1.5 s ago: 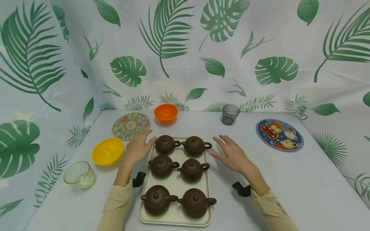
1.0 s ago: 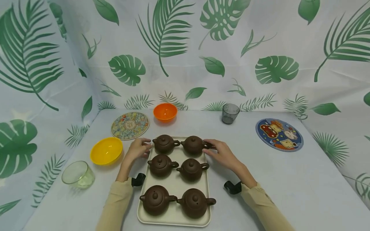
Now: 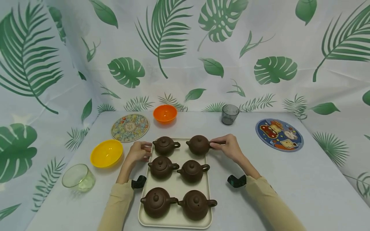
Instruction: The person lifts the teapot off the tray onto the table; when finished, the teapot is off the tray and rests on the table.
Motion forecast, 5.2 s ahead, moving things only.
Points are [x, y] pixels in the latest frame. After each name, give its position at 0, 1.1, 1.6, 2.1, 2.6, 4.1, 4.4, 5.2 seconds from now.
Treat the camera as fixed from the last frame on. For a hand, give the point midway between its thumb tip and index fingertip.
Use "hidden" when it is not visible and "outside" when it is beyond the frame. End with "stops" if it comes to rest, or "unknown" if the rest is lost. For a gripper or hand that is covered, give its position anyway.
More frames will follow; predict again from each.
small brown clay teapot: [199, 145] [257, 143] stops
small brown clay teapot: [164, 146] [164, 146] [164, 146] [164, 146] [164, 146] [164, 147] [167, 147] [210, 137]
right hand: [216, 143] [275, 143] [275, 142] [255, 128] [205, 135] [182, 146] [183, 145] [228, 135]

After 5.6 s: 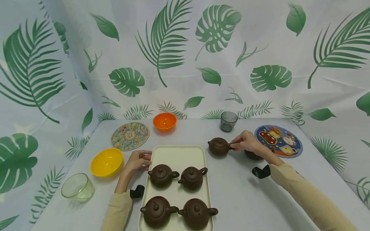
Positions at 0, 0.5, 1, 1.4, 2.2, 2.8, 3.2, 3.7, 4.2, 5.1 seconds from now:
round brown clay teapot: [191, 178] [191, 178] [191, 178] [191, 178] [192, 179] [198, 176] [220, 171] [250, 174] [259, 174] [260, 175]
right hand: [236, 144] [236, 146] [232, 140] [218, 155] [207, 173] [214, 170] [237, 167] [268, 169] [277, 170] [256, 154]

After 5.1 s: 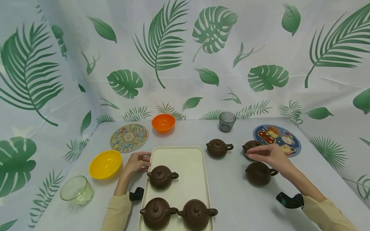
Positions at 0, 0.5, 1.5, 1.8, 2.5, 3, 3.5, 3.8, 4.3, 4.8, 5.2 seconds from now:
round brown clay teapot: [161, 177] [161, 177] [160, 177] [160, 177] [196, 166] [218, 170] stops
right hand: [254, 154] [207, 156] [178, 175] [178, 175] [214, 162] [236, 166] [235, 166] [235, 166] [228, 162] [212, 194] [213, 209]

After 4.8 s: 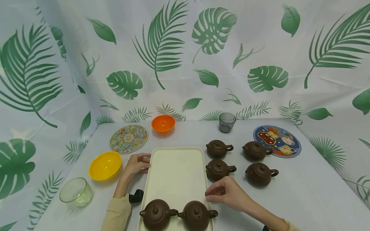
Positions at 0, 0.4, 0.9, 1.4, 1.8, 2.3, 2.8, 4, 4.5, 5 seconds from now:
large brown clay teapot: [195, 216] [195, 216] [195, 216] [196, 213] [226, 197] [263, 199] [267, 201] stops
right hand: [212, 195] [213, 211] [214, 213] [216, 208] [247, 193] [283, 195] [288, 196] [212, 197] [180, 209] [174, 213]

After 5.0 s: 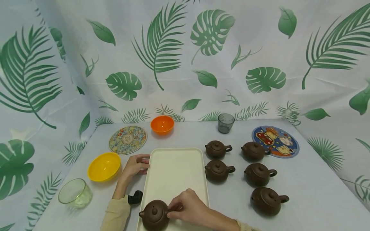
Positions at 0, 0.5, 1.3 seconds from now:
large brown clay teapot: [156, 215] [162, 215] [222, 201]
right hand: [173, 213] [180, 210] [238, 197]

